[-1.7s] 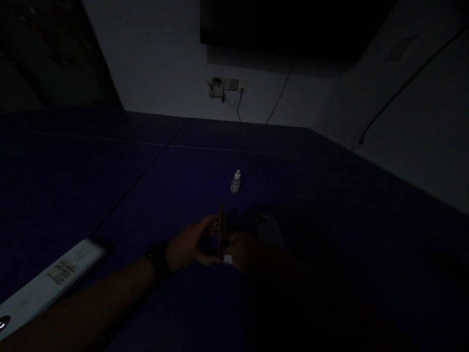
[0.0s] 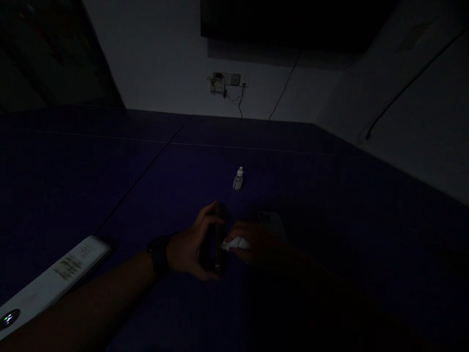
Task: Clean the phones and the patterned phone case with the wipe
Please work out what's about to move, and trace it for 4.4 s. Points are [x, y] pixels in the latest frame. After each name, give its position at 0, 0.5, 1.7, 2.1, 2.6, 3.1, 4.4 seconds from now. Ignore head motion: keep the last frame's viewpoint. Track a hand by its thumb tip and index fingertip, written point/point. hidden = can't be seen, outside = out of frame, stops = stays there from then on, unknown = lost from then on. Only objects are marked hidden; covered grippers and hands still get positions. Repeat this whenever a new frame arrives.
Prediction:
white wipe: [237, 244] [230, 259] [229, 272] [228, 274] [230, 259] [227, 253] [225, 240]
right hand: [233, 251]/[225, 245] [223, 261]/[221, 260] [221, 268]/[220, 270] [221, 269]/[221, 272] [226, 258]/[220, 262] [222, 250]/[219, 254] [222, 240]/[217, 243]

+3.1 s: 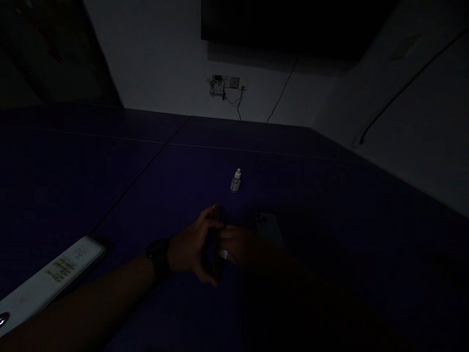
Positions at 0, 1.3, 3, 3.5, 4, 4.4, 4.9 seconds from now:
patterned phone case: [217, 246] [218, 249] [214, 253] [216, 248] [215, 226] [220, 227] [220, 227]
white wipe: [224, 254] [222, 241] [228, 253] [230, 248] hidden hidden hidden
left hand: [213, 296]/[224, 226] [213, 296]/[224, 225] [222, 265]/[226, 221] [224, 274]/[226, 221] [227, 261]/[224, 221] stops
right hand: [219, 251]/[215, 255] [219, 241]/[214, 244] [226, 254]/[217, 253] [227, 251]/[218, 248] unknown

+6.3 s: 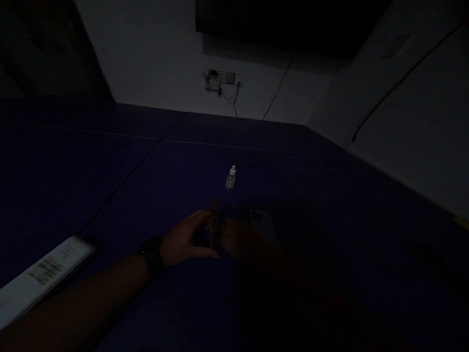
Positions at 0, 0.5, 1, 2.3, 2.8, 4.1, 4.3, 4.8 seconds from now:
patterned phone case: [214, 223] [215, 224] [214, 224] [215, 226] [216, 230] [214, 251] [214, 248] [217, 251]
white wipe: hidden hidden hidden hidden [234, 240] [251, 225] [255, 218] [251, 226]
left hand: [221, 260]/[221, 218] [221, 260]/[222, 216] [221, 260]/[221, 217] [221, 261]/[222, 217] [220, 263]/[221, 215] [194, 240]/[220, 217] [213, 239]/[208, 206] [213, 264]/[216, 209]
right hand: [213, 240]/[210, 243] [212, 240]/[207, 244] [212, 236]/[206, 240] [212, 236]/[205, 240] [225, 236]/[219, 237] [244, 212]/[246, 214] [249, 202]/[249, 205] [247, 216]/[248, 213]

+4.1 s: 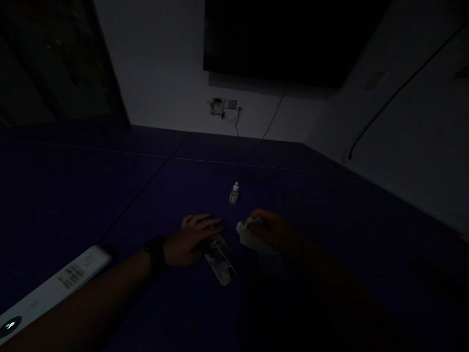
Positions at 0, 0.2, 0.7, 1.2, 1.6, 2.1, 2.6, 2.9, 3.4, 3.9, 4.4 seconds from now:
patterned phone case: [220, 259] [220, 256] [223, 259] [220, 258] [219, 272] [219, 272] [219, 272] [221, 256] stops
white wipe: [253, 237] [256, 231] [253, 239] [247, 228] [232, 245] [222, 246] [223, 259] [245, 220] [229, 239] [226, 232] [231, 235]
left hand: [200, 252]/[225, 230] [218, 252]/[214, 220] [218, 276]/[221, 222] [219, 258]/[218, 219] [223, 250]/[225, 241] [223, 240]/[215, 242] [224, 243]/[220, 244] [224, 270]/[217, 223] [216, 306]/[215, 223] [215, 302]/[217, 224] [212, 305]/[217, 224]
right hand: [246, 225]/[249, 227] [250, 215]/[251, 218] [250, 228]/[250, 227] [244, 228]/[245, 225] [231, 237]/[228, 234] [224, 247]/[232, 219] [224, 256]/[223, 241] [245, 216]/[241, 217] [232, 252]/[217, 244] [232, 248]/[217, 239] [234, 249]/[221, 240]

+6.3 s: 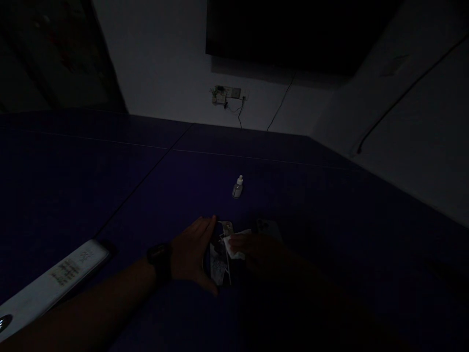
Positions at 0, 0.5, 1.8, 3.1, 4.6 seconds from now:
white wipe: [236, 244] [230, 246] [234, 236] [236, 232] [223, 245]
right hand: [242, 261]/[224, 250] [241, 263]/[223, 251] [240, 242]/[223, 235] [242, 239]/[227, 236] [230, 255]/[218, 254]

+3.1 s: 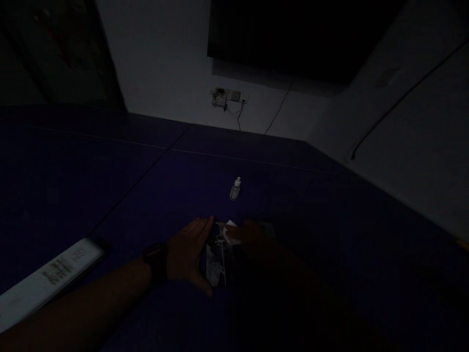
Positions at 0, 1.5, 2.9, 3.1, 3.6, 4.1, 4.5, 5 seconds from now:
white wipe: [232, 233] [219, 246] [233, 248] [226, 249] [231, 249] [235, 273] [237, 273] [227, 271]
right hand: [238, 240]/[223, 237] [226, 255]/[214, 254] [237, 256]/[226, 254] [236, 255]/[221, 250] [237, 254]/[224, 250] [238, 280]/[228, 274] [240, 277]/[227, 268] [238, 282]/[222, 275]

